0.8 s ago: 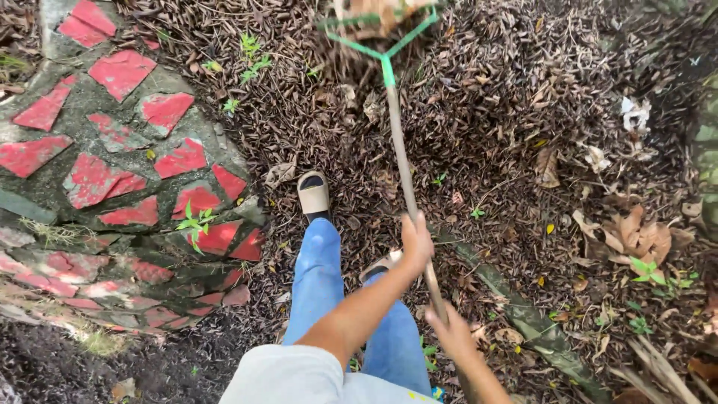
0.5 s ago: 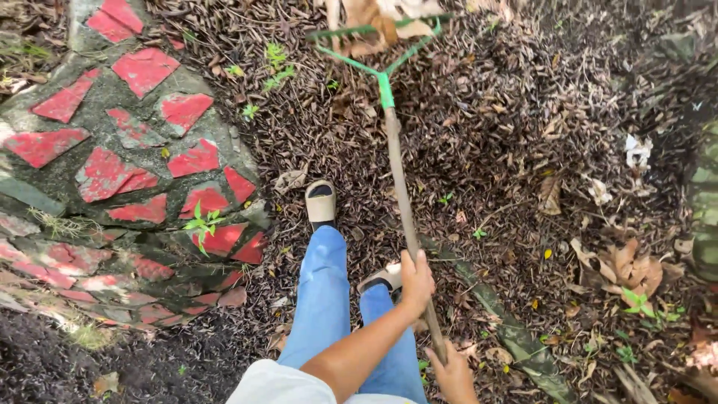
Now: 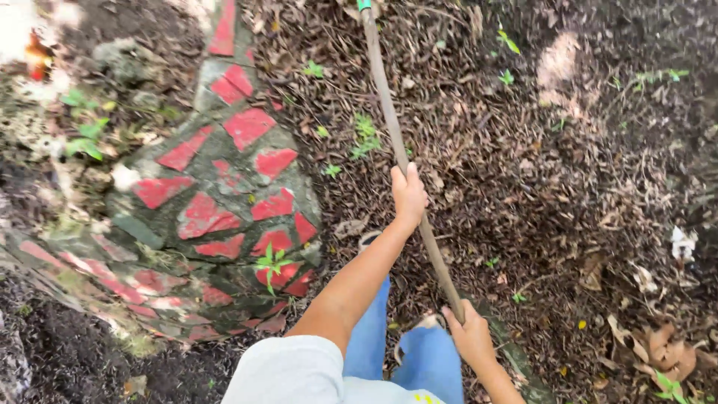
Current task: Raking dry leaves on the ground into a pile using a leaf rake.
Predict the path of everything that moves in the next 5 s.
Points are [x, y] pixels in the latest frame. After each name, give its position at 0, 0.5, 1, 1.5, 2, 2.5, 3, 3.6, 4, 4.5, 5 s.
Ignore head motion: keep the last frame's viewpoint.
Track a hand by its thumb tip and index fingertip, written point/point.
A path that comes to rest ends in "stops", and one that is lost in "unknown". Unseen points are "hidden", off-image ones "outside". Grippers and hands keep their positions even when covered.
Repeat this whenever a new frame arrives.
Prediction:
green rake with wooden handle: [399, 151] [364, 22] [385, 16] outside outside outside outside outside outside outside outside
bunch of dry brown leaves: [432, 29] outside outside outside outside hidden hidden hidden hidden hidden hidden
left hand: [412, 164]/[413, 173] [376, 28]/[368, 41] [398, 8]/[396, 25] outside outside outside outside outside outside outside outside
right hand: [444, 309]/[450, 318] [412, 176]/[416, 192] [457, 201]/[466, 220] outside outside outside outside outside outside outside outside

